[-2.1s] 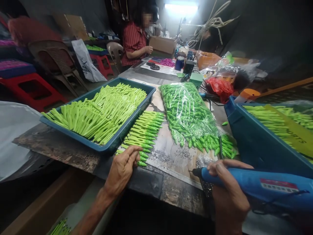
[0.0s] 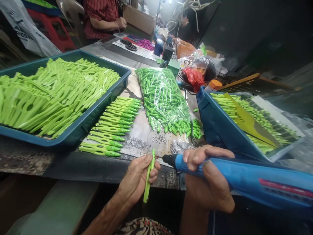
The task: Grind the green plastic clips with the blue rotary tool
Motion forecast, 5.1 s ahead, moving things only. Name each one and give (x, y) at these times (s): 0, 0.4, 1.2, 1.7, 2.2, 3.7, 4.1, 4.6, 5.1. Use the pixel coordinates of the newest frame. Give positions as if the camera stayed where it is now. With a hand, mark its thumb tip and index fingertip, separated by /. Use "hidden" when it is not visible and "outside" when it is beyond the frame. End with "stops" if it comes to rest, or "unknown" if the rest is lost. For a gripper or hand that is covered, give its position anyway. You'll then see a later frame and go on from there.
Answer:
blue rotary tool: (249, 180) (250, 180) (246, 179) (237, 174) (233, 174) (225, 169) stops
green plastic clip: (149, 176) (149, 176) (140, 183) (136, 183) (135, 181) (131, 182) (132, 181) (128, 186) (129, 184)
left hand: (156, 155)/(157, 161) (157, 156)/(156, 163) (145, 162)/(145, 169) (140, 162)/(142, 169) (137, 161)/(140, 165) (131, 160)/(134, 169) (131, 162)/(136, 169) (134, 166)/(132, 174) (137, 169)/(134, 169)
right hand: (206, 162)/(215, 153) (206, 164)/(213, 155) (208, 164)/(215, 154) (198, 162)/(204, 152) (195, 162)/(202, 152) (192, 159)/(197, 150) (192, 158)/(198, 151) (190, 159)/(197, 151) (189, 158)/(196, 150)

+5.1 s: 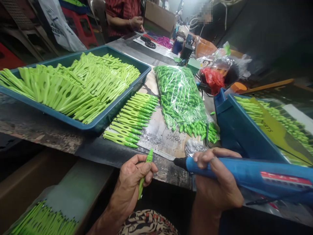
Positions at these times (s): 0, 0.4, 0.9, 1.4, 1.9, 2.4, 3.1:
blue rotary tool: (251, 174) (246, 171) (240, 173) (231, 191) (213, 196) (207, 191) (199, 187)
green plastic clip: (145, 174) (145, 174) (134, 192) (132, 198) (135, 193) (134, 186) (135, 180)
left hand: (153, 162)/(149, 162) (154, 165)/(148, 165) (143, 176)/(144, 178) (140, 179)/(138, 180) (141, 176)/(140, 179) (142, 173)/(138, 180) (144, 173)/(138, 179)
right hand: (211, 158)/(220, 152) (210, 159)/(217, 151) (203, 164)/(210, 154) (191, 180)/(197, 167) (168, 180)/(178, 168) (165, 177)/(172, 164) (162, 175)/(169, 162)

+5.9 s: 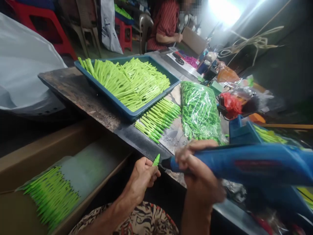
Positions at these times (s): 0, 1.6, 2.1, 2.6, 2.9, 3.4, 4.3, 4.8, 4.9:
blue rotary tool: (240, 163) (263, 178) (257, 175) (266, 180) (272, 183) (281, 191) (287, 192) (292, 194) (292, 195)
pair of green plastic clips: hidden hidden (154, 119) (165, 153) (167, 162) (166, 166) (173, 164) (175, 166) (177, 166)
left hand: (161, 166)/(153, 168) (157, 132)/(156, 134) (166, 122)/(165, 119) (182, 137)/(175, 134) (185, 153)/(177, 148) (178, 157)/(176, 153) (186, 157)/(180, 156) (185, 156)/(184, 163) (187, 157)/(186, 163)
right hand: (191, 155)/(197, 148) (224, 156)/(230, 155) (222, 153)/(228, 154) unknown

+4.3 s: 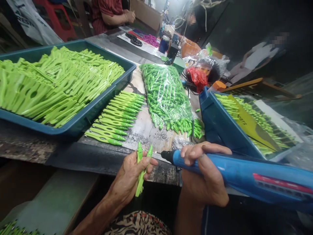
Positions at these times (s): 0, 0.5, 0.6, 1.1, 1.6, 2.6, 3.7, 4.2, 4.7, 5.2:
blue rotary tool: (242, 173) (246, 176) (246, 176) (247, 178) (247, 178) (235, 172) (228, 168) (228, 169) (226, 168) (223, 164)
pair of green plastic clips: (142, 170) (145, 171) (146, 171) (148, 170) (140, 173) (133, 173) (132, 173) stops
left hand: (155, 156)/(151, 156) (155, 155)/(155, 162) (156, 155)/(157, 162) (157, 155)/(155, 161) (149, 157)/(152, 160) (139, 157)/(143, 158) (135, 156)/(140, 158) (133, 156)/(139, 157) (132, 157)/(138, 157) (131, 157)/(136, 157)
right hand: (202, 158)/(212, 149) (204, 160)/(216, 152) (204, 161)/(216, 152) (207, 164)/(217, 154) (208, 164)/(217, 154) (197, 159)/(205, 150) (192, 157)/(200, 148) (191, 156)/(199, 148) (189, 155)/(196, 147) (187, 154)/(194, 146)

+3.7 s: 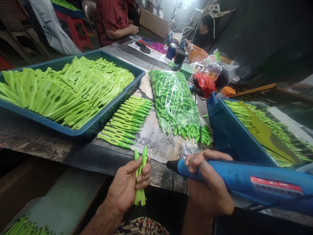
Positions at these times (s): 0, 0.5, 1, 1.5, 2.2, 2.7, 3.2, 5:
blue rotary tool: (244, 179) (243, 180) (241, 178) (237, 175) (237, 176) (225, 191) (204, 193) (202, 214)
pair of green plastic clips: (140, 176) (139, 177) (138, 177) (138, 177) (138, 180) (121, 203) (121, 201) (122, 198)
left hand: (143, 159)/(148, 162) (141, 160)/(148, 161) (139, 160)/(146, 161) (139, 161)/(144, 161) (145, 163)/(145, 170) (132, 183)/(134, 191) (133, 181)/(134, 190) (133, 182)/(135, 188)
right hand: (203, 165)/(212, 156) (202, 164)/(210, 156) (200, 163)/(207, 155) (198, 161)/(205, 153) (198, 162)/(205, 154) (183, 176)/(188, 165) (163, 182)/(171, 167) (157, 202)/(162, 181)

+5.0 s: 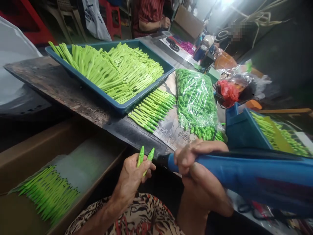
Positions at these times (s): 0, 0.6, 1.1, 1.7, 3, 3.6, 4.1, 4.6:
blue rotary tool: (242, 175) (255, 180) (251, 176) (245, 172) (248, 168) (249, 169) (245, 166) (242, 164)
pair of green plastic clips: (142, 168) (144, 166) (145, 163) (145, 162) stops
left hand: (153, 159)/(152, 165) (155, 160)/(155, 156) (154, 157)/(154, 152) (152, 155)/(153, 152) (154, 156)/(154, 158) stops
right hand: (196, 165)/(202, 152) (205, 166)/(216, 155) (204, 161)/(213, 152) (200, 159)/(211, 151) (214, 161)/(223, 148) (215, 161)/(224, 148) (212, 160)/(221, 146) (209, 158)/(218, 145)

